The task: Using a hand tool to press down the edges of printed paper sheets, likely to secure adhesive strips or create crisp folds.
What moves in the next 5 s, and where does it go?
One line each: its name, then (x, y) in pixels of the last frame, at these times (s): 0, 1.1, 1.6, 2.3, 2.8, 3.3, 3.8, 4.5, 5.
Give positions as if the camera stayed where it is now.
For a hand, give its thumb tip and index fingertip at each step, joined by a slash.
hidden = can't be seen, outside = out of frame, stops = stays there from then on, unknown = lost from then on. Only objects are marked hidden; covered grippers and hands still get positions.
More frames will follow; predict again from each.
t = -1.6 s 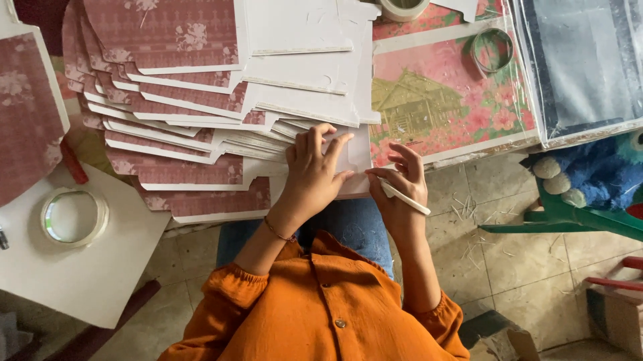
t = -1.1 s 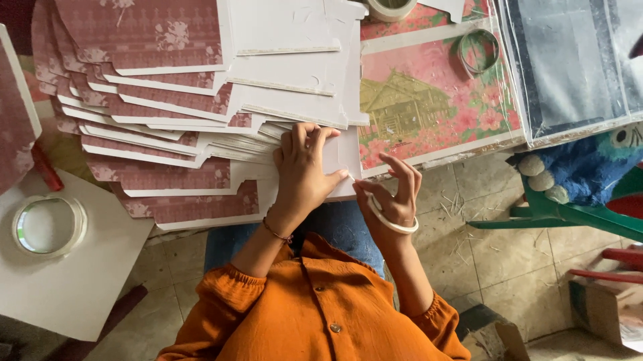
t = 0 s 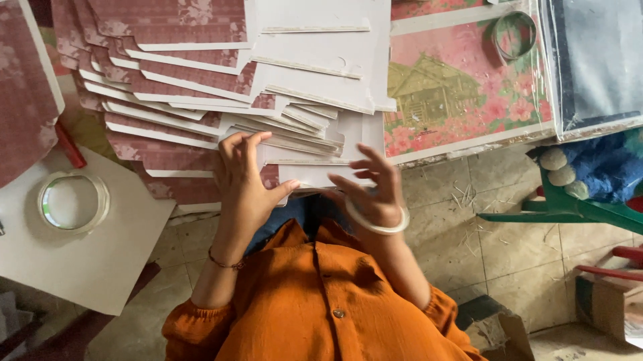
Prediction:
thin white tape roll: (377, 216) (458, 197) (422, 192) (413, 213) (382, 212) (352, 211) (446, 198) (449, 200) (427, 194)
left hand: (297, 187)/(270, 137) (297, 173)/(307, 143) (338, 169)/(342, 126) (361, 173)/(349, 130) (304, 165)/(292, 122) (295, 189)/(269, 137) (296, 188)/(272, 139) (279, 135)/(284, 138) (358, 170)/(350, 131)
right hand: (329, 187)/(335, 175) (411, 166)/(427, 169) (388, 168)/(390, 164) (375, 183)/(380, 184) (339, 191)/(345, 186) (312, 186)/(313, 180) (400, 177)/(411, 177) (407, 166)/(416, 166) (393, 169)/(396, 164)

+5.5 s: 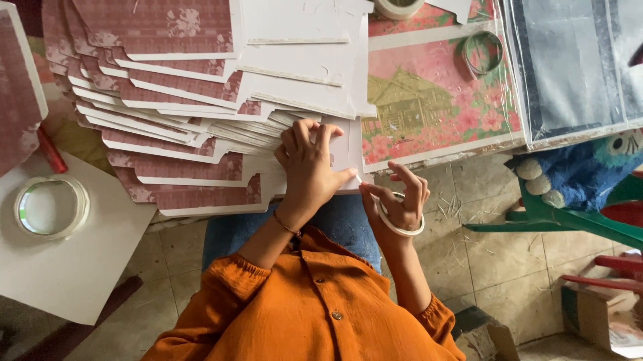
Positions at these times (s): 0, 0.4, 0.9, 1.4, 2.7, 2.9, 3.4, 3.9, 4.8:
thin white tape roll: (400, 216) (381, 211) (328, 205) (419, 203) (394, 194) (399, 196) (393, 218) (376, 216) (317, 210)
left hand: (352, 176)/(336, 140) (299, 164)/(295, 136) (276, 189)/(241, 135) (276, 192)/(250, 136) (329, 177)/(336, 133) (340, 173)/(338, 134) (347, 177)/(340, 135) (271, 162)/(261, 126) (256, 171)/(254, 161)
right hand: (364, 187)/(367, 187) (338, 188)/(341, 181) (283, 187)/(287, 187) (368, 187)/(380, 184) (356, 177)/(359, 171) (363, 174)/(363, 166) (358, 185)/(361, 187) (339, 192)/(338, 186) (277, 195)/(276, 191)

